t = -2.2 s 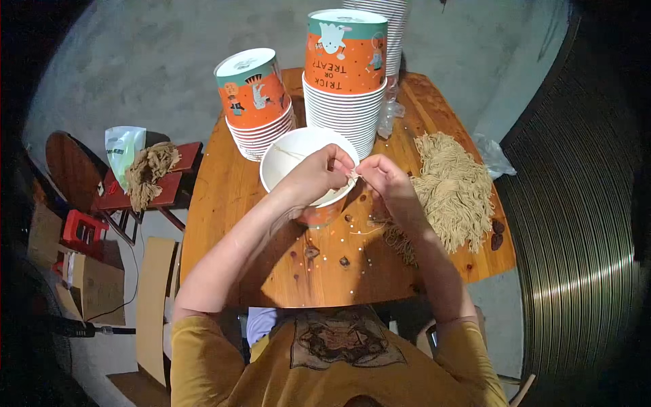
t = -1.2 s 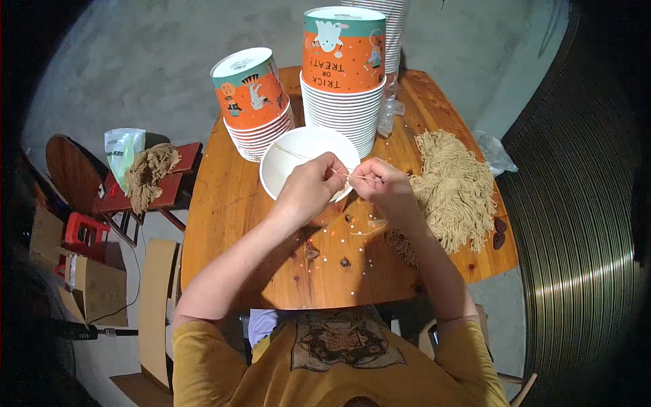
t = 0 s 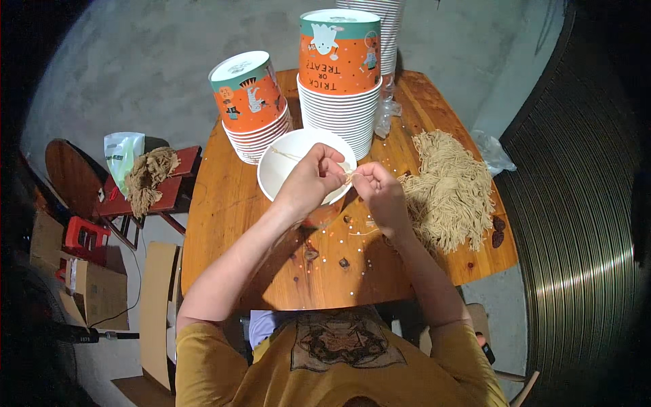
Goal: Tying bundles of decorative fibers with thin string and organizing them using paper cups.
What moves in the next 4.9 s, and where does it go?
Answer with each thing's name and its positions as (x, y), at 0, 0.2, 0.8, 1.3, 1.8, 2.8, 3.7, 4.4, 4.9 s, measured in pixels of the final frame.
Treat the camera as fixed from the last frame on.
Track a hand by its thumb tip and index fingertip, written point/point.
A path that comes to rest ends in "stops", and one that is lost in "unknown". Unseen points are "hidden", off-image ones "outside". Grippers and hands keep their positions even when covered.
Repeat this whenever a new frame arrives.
left hand: (345, 180)/(341, 162) (344, 179)/(338, 162) (342, 178)/(340, 161) (343, 178)/(341, 162) (343, 180)/(339, 163) (351, 188)/(347, 169) (348, 184)/(344, 179) (349, 182)/(345, 177) (342, 179)/(343, 169)

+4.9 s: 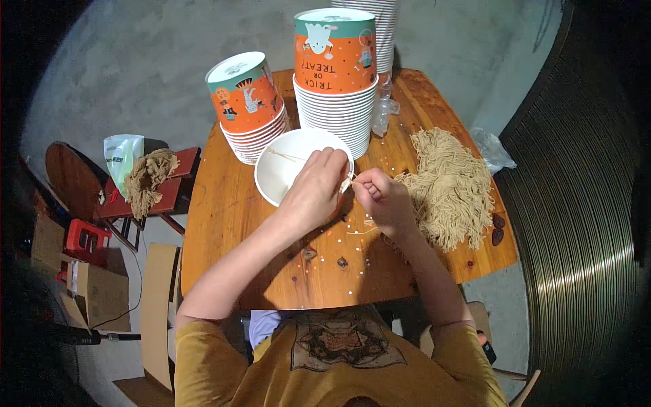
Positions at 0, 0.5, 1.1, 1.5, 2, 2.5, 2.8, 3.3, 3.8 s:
orange Halloween paper bucket: (297, 171) (296, 171) (297, 170) (297, 171) (310, 168) (294, 175) (287, 169) (294, 174) (290, 170)
thin beige string: (349, 180) (349, 181) (352, 176) (349, 174) (345, 167) (310, 162) (300, 156) (310, 168) (306, 163)
left hand: (339, 178)/(340, 168) (340, 180)/(343, 171) (345, 174)/(343, 164) (342, 175)/(343, 161) (338, 195)/(323, 181) (281, 202)/(281, 198) (310, 171)/(303, 177) (300, 196)/(295, 200) (293, 199)/(289, 197)
right hand: (358, 187)/(360, 183) (358, 185)/(361, 183) (363, 177)/(358, 176) (355, 179)/(359, 179) (362, 174)/(361, 178) (322, 165)/(323, 163) (311, 162)/(313, 162) (304, 156)/(307, 152) (295, 150)/(299, 150)

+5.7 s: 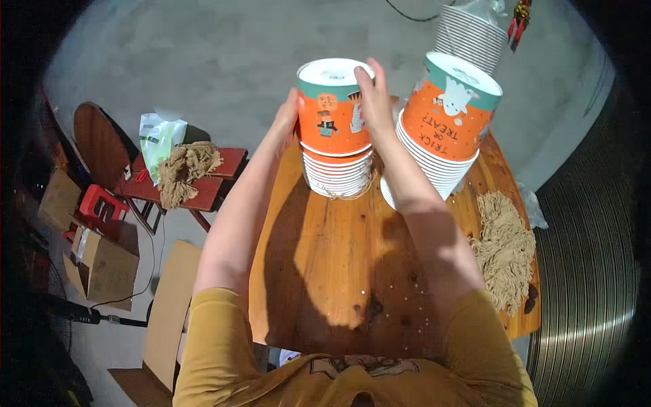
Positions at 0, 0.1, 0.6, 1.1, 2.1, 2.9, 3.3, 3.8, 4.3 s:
orange Halloween paper bucket: (450, 107) (450, 107) (444, 108) (447, 95) (449, 94) (501, 143) (389, 248) (380, 251) (384, 252)
thin beige string: hidden hidden hidden hidden hidden hidden hidden (457, 287) (393, 327)
left hand: (295, 85)/(309, 95) (291, 112)/(299, 122) (294, 180)/(301, 181) (433, 181)/(433, 143) (420, 162)/(417, 139) (483, 198)/(471, 149) (373, 275)/(390, 263) (366, 289)/(380, 276) (382, 335)/(385, 329)
right hand: (361, 68)/(369, 61) (360, 79)/(365, 75) (474, 97)/(478, 85) (476, 80)/(479, 73) (479, 67)/(476, 63) (570, 210)/(571, 194) (483, 287)/(485, 282) (474, 286)/(476, 285) (397, 331)/(396, 328)

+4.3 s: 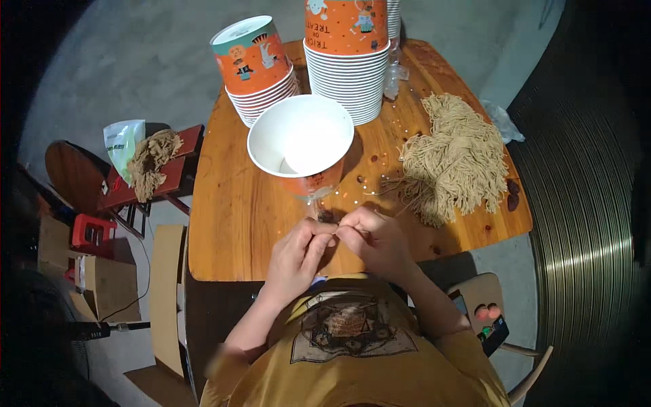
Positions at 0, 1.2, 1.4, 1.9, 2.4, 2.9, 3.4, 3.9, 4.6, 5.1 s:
orange Halloween paper bucket: (302, 146) (254, 166) (254, 165) (255, 165) (279, 166) (297, 167) (302, 167) (305, 163) stops
thin beige string: (338, 228) (359, 184) (362, 184) (368, 185) (333, 185) (352, 177) (346, 166) (355, 157) (357, 176) (359, 171)
left hand: (328, 238)/(330, 231) (253, 194)/(262, 150) (258, 200)/(270, 154) (269, 205)/(280, 153) (321, 181)/(318, 186) (345, 156)/(346, 162) (352, 171)/(352, 172) (360, 171)/(363, 176) (357, 168)/(360, 173) (349, 181)/(353, 167)
right hand: (342, 231)/(344, 229) (290, 173)/(293, 175) (296, 176)/(299, 178) (302, 179)/(305, 179) (334, 187)/(341, 190) (361, 186)/(362, 186) (354, 161)/(351, 162) (359, 153)/(357, 150) (356, 183)/(367, 183) (371, 166)/(371, 169)

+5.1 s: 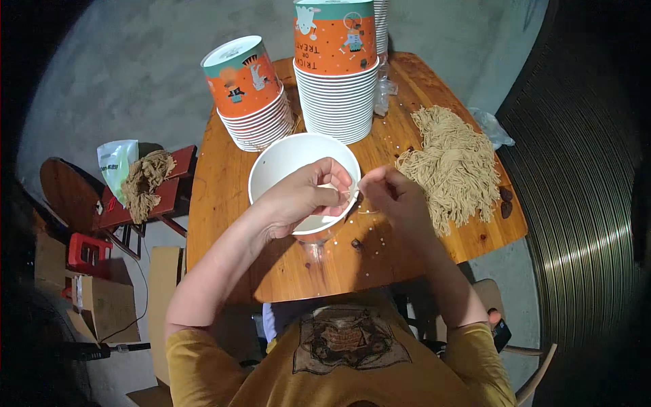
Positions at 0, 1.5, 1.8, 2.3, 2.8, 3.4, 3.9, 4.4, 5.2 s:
left hand: (344, 201)/(348, 186) (338, 190)/(332, 186) (336, 190)/(329, 187) (337, 191)/(336, 184) (343, 191)/(343, 165) (344, 187)/(339, 167) (348, 185)/(341, 168) (347, 186)/(340, 174) (346, 187)/(337, 175)
right hand: (366, 185)/(365, 187) (348, 192)/(359, 189) (348, 193)/(357, 191) (352, 194)/(360, 193) (356, 192)/(361, 193) (360, 192)/(362, 185) (352, 188)/(359, 187) (359, 186)/(359, 188) (354, 193)/(359, 192)

